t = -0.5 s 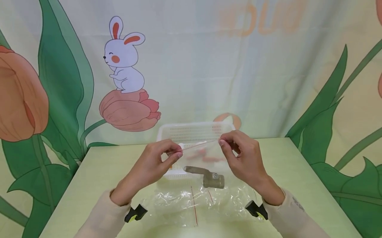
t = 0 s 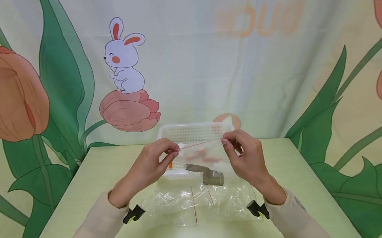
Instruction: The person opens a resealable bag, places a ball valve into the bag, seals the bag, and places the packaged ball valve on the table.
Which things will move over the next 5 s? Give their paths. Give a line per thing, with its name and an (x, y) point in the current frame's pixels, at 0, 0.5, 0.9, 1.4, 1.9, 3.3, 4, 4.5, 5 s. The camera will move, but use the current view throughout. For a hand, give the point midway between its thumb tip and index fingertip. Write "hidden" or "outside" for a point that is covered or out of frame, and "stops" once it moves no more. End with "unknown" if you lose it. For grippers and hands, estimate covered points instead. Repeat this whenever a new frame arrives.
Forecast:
clear zip bag containing a metal valve: (202, 165) (201, 165) (201, 164) (195, 163) (193, 166) (173, 178) (153, 175) (138, 169) (130, 168)
left hand: (176, 151) (174, 151) (173, 150) (169, 143) (168, 144) (157, 150) (135, 151) (123, 146) (120, 144)
right hand: (216, 139) (215, 139) (217, 140) (215, 140) (214, 144) (205, 159) unknown

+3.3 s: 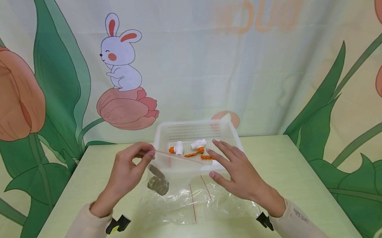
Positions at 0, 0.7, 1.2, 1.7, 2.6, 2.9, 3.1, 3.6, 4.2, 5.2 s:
clear zip bag containing a metal valve: (170, 177) (151, 175) (136, 168) (129, 167) (131, 182) (133, 189) (134, 198) (132, 204) (128, 209) (128, 209)
left hand: (155, 149) (133, 150) (121, 144) (118, 143) (120, 167) (122, 178) (123, 186) (127, 196) (139, 187) (163, 166)

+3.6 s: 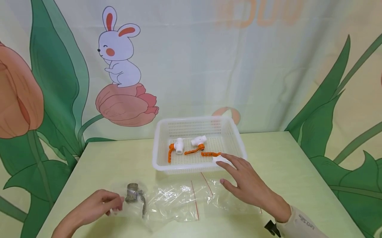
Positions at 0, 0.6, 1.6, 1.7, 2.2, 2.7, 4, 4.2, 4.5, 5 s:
clear zip bag containing a metal valve: (131, 202) (124, 209) stops
left hand: (127, 194) (140, 185) (164, 164) (169, 164) (193, 170) (200, 175) (202, 178) (201, 180) (200, 181) (198, 181)
right hand: (212, 165) (213, 165) (214, 165) (214, 166) (217, 171) (218, 175) stops

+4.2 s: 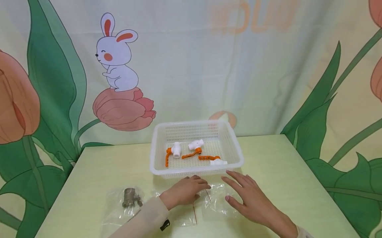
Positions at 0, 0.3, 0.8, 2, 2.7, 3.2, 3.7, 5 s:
empty clear zip bag with red seal: (186, 198) (187, 198) (186, 198) (182, 204) (177, 207) (175, 200) hidden hidden
left hand: (199, 183) (197, 184) (196, 185) (191, 185) (189, 175) (189, 170) (189, 172) (194, 174)
right hand: (216, 180) (216, 180) (217, 180) (210, 166) (205, 161) (203, 155) (199, 157) (196, 163)

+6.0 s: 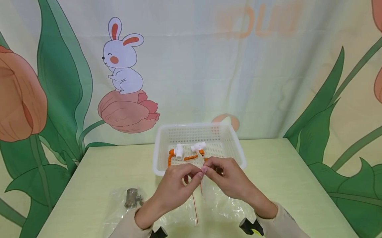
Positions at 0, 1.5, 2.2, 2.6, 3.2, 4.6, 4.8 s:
empty clear zip bag with red seal: (201, 177) (190, 166) (175, 167) (164, 162) (156, 158) (160, 161) (161, 162)
left hand: (197, 169) (168, 157) (163, 158) (152, 156) (146, 157) (150, 160) (151, 161)
right hand: (197, 166) (205, 162) (206, 141) (204, 137) (201, 135) (201, 151) (201, 153)

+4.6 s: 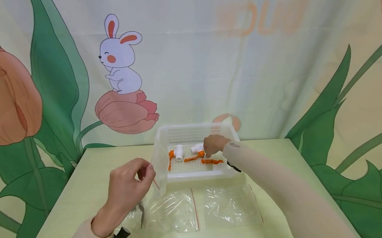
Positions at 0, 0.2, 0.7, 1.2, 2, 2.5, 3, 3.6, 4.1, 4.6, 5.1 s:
empty clear zip bag with red seal: (160, 164) (161, 165) (160, 166) (160, 167) (160, 167) (160, 168) (160, 169) (163, 169) (168, 168) (174, 168) (178, 171)
white ball valve with orange handle: (218, 165) (218, 165) (215, 164) (214, 166) (217, 164) (217, 163) (213, 160) (215, 145) (218, 132) (215, 128) (206, 143)
left hand: (149, 164) (150, 165) (150, 165) (149, 166) (149, 167) (149, 167) (149, 166) (153, 165) (157, 163) (164, 159) (168, 158)
right hand: (202, 152) (202, 154) (201, 153) (202, 159) (204, 152) (205, 147) (209, 140) (210, 127) (215, 116) (221, 107) (219, 113)

